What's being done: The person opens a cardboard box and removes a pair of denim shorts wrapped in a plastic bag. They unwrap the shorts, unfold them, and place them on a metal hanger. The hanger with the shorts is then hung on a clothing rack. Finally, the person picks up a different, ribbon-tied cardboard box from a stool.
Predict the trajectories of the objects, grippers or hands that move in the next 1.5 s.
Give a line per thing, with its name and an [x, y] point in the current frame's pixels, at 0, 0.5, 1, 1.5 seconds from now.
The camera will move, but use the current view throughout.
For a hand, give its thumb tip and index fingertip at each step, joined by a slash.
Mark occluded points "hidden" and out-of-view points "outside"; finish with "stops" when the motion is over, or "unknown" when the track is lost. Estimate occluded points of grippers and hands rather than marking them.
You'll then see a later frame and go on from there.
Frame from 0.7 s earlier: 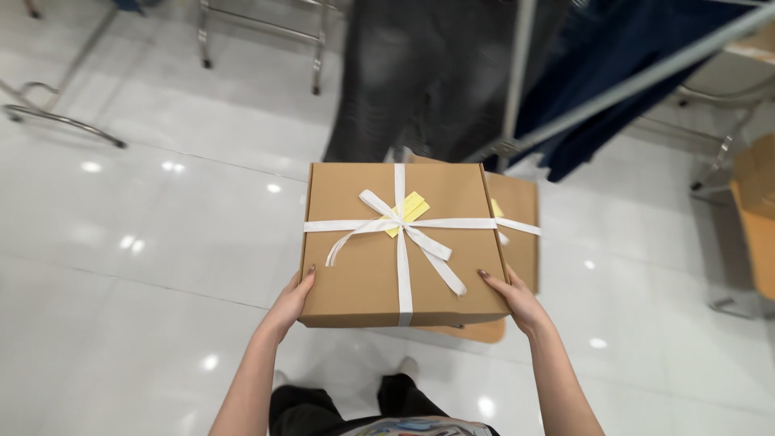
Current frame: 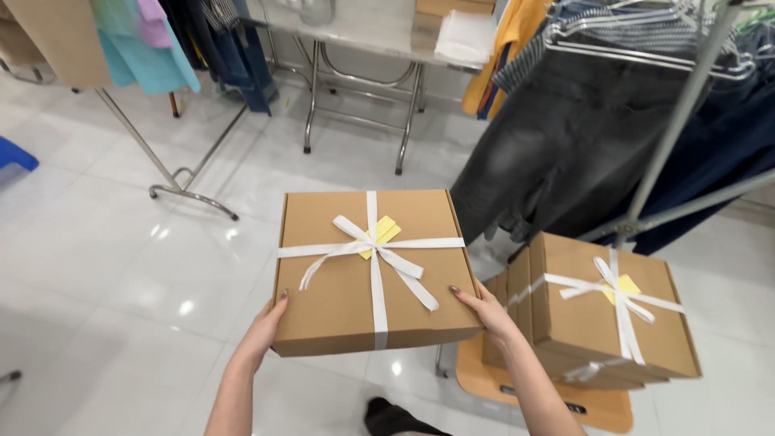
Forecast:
ribbon-tied cardboard box: [374, 269] [343, 155] [321, 74] outside
left hand: [285, 293]/[293, 292] [271, 163]/[278, 173] [264, 74]/[272, 88] outside
right hand: [453, 289]/[454, 274] [404, 167]/[410, 165] [365, 79]/[371, 85] [353, 4]/[370, 15]

